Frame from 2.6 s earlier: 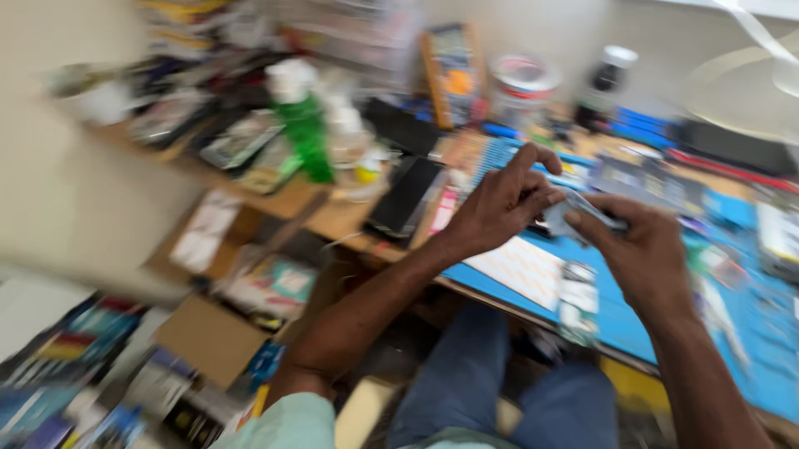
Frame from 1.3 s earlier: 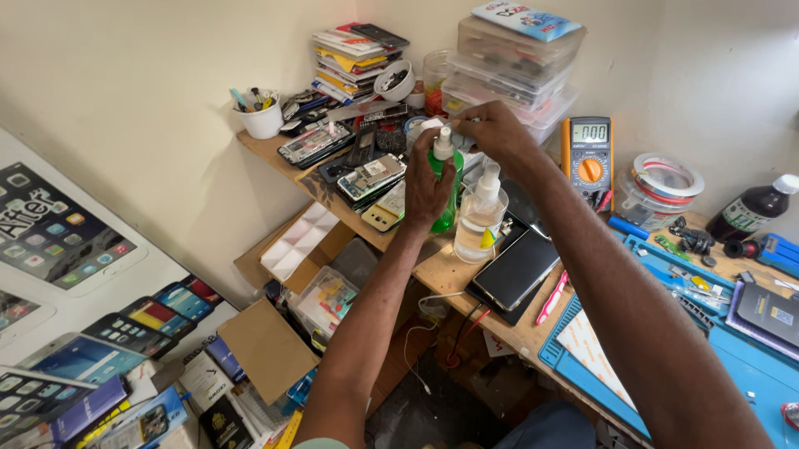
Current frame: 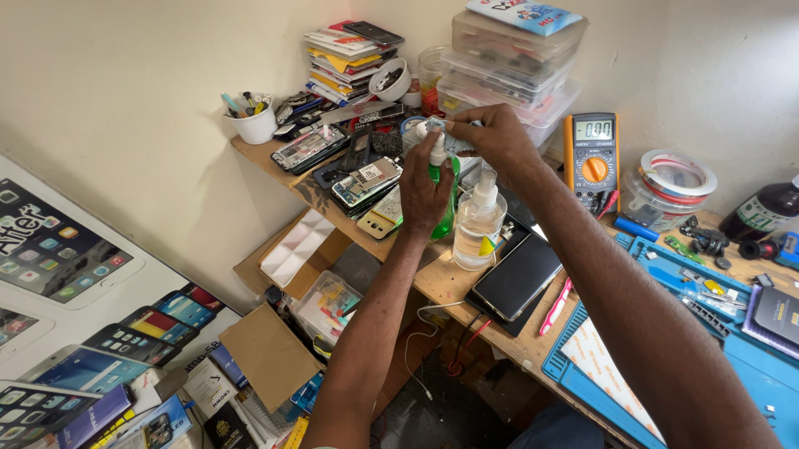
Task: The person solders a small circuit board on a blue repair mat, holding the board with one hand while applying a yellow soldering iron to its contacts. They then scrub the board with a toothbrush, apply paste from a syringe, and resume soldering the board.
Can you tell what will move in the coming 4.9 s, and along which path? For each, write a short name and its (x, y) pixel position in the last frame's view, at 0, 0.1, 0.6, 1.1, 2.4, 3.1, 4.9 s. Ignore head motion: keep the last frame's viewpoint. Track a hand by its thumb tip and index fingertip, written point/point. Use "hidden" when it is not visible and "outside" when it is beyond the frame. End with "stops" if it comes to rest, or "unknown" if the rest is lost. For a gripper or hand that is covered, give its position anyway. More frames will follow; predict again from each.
light blue cleaning cloth: (447, 135) (449, 135) (449, 135) hidden outside outside outside
small phone circuit board: hidden hidden hidden hidden outside outside (732, 438)
left hand: (452, 153)/(438, 123) (453, 152)/(443, 122) (454, 144)/(442, 111) (460, 184)/(439, 151) outside outside (626, 348)/(644, 331)

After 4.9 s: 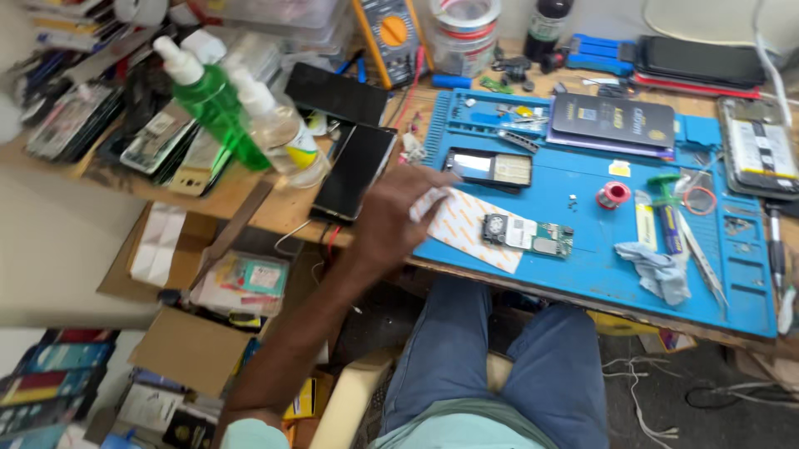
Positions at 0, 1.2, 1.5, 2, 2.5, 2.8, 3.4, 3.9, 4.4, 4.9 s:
small phone circuit board: (527, 233) (527, 233) (527, 233) (527, 233) (527, 233) (527, 233) (555, 239) (546, 275) stops
green and white toothbrush: hidden (220, 89) (199, 85) (193, 84) (198, 80) (207, 73) (666, 326) (595, 320) (596, 317) (587, 302)
left hand: (447, 200)/(452, 178) (198, 48)/outside (217, 59)/outside (226, 65)/(145, 11) (216, 60)/outside (219, 49)/outside (546, 266)/(566, 218) (535, 298)/(557, 242) stops

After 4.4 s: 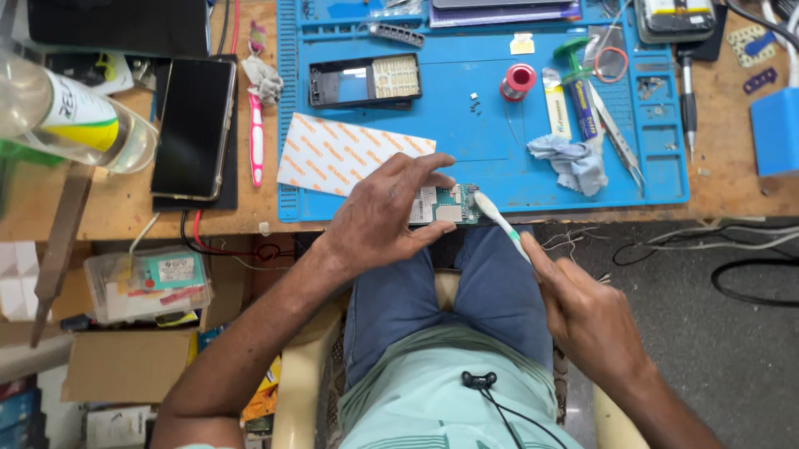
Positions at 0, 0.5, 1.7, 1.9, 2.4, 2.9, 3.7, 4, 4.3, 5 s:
green and white toothbrush: (509, 232) (498, 220) (513, 230) (521, 235) (502, 227) (497, 226) (504, 224) (520, 235) (506, 233) (556, 232)
right hand: (536, 278)/(521, 229) (542, 278)/(520, 226) (555, 269)/(527, 228) (559, 267)/(530, 227) (548, 265)/(516, 224) (547, 275)/(519, 236) (557, 268)/(530, 228) (558, 268)/(527, 228) (552, 271)/(522, 232) (591, 270)/(564, 227)

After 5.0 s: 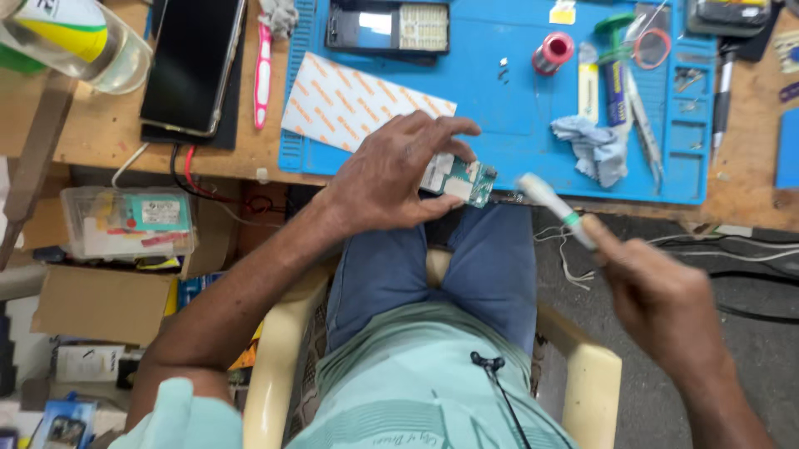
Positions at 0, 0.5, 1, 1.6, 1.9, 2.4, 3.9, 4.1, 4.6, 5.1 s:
small phone circuit board: (454, 178) (452, 181) (451, 180) (486, 171) (482, 151) stops
green and white toothbrush: (566, 216) (513, 210) (513, 207) (588, 238) (656, 257) (762, 163) (746, 109) stops
flux paste syringe with green plunger: (617, 85) (617, 85) (617, 85) (617, 85) (617, 85) (617, 85) (636, 187) (588, 186) (573, 182) (569, 181)
left hand: (455, 200)/(478, 125) (453, 204)/(475, 134) (454, 202)/(474, 130) (473, 182)/(534, 161) (432, 204)/(491, 140) (451, 206)/(467, 148) (436, 169)/(445, 123) (442, 192)/(460, 149) (450, 218)/(470, 171) (451, 218)/(470, 170)
right hand: (592, 258)/(575, 212) (568, 254)/(546, 204) (561, 251)/(538, 201) (593, 282)/(606, 248) (644, 292)/(656, 266) (747, 207)/(765, 178) (630, 175)/(738, 147) (575, 191)/(685, 158) (557, 190)/(651, 158) (552, 190)/(640, 161)

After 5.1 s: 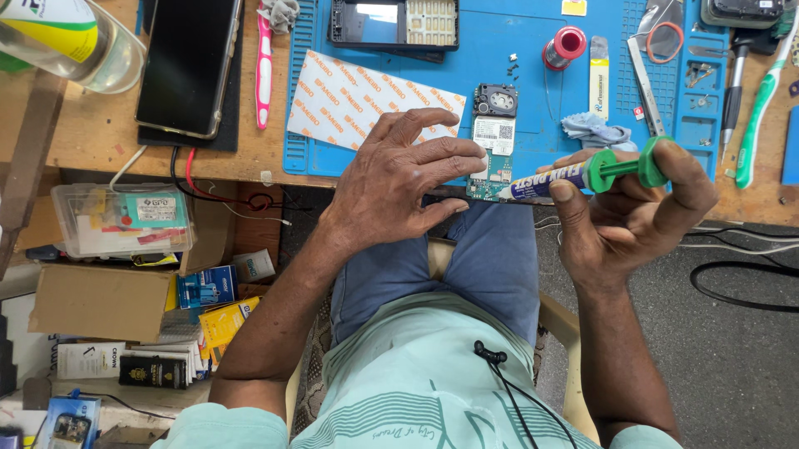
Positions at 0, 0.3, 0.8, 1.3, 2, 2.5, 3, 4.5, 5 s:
flux paste syringe with green plunger: (579, 176) (579, 177) (579, 176) (581, 177) (578, 179) (570, 178) (581, 180) hidden (693, 106)
flat rusty metal file: (30, 156) (30, 156) (30, 156) (30, 156) (30, 156) (30, 156) (30, 156) (30, 156) (44, 135)
right hand: (562, 185)/(654, 157) (561, 185)/(656, 158) (559, 185)/(654, 159) (566, 192)/(657, 161) (561, 190)/(662, 163) (553, 191)/(650, 163) (559, 192)/(663, 165) (547, 97)/(568, 44) (594, 174)/(614, 140)

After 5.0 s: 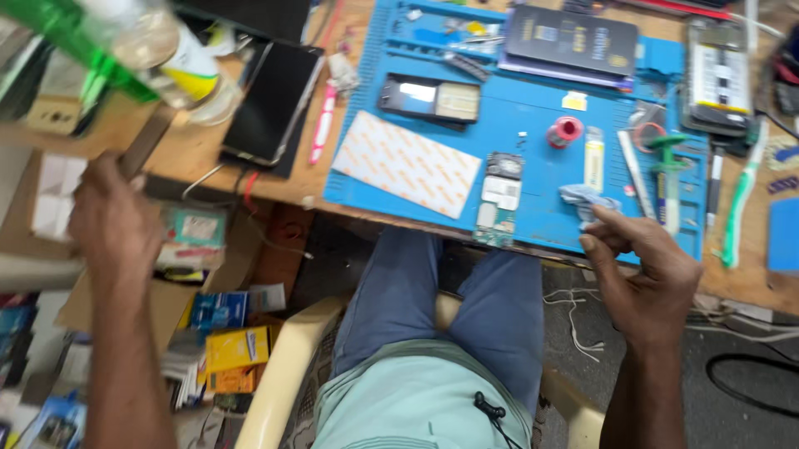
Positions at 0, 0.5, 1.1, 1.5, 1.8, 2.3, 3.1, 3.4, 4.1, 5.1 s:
flat rusty metal file: (140, 152) (143, 275) (455, 209) (457, 210) (463, 212) (472, 208) (463, 219) (474, 224) (481, 226) (514, 243)
left hand: (131, 197)/(116, 173) (117, 315)/(91, 270) (420, 216)/(441, 188) (420, 219)/(443, 191) (453, 247)/(470, 220) (466, 205)/(486, 160) (467, 225)/(483, 180) (454, 232)/(461, 199) (450, 257)/(462, 231) (525, 217)/(555, 214)
right hand: (590, 241)/(607, 213) (585, 255)/(604, 230) (553, 246)/(549, 223) (552, 247)/(548, 225) (548, 249)/(548, 226) (550, 234)/(543, 215) (545, 255)/(540, 239) (563, 213)/(558, 201) (568, 122)/(580, 114) (619, 233)/(621, 216)

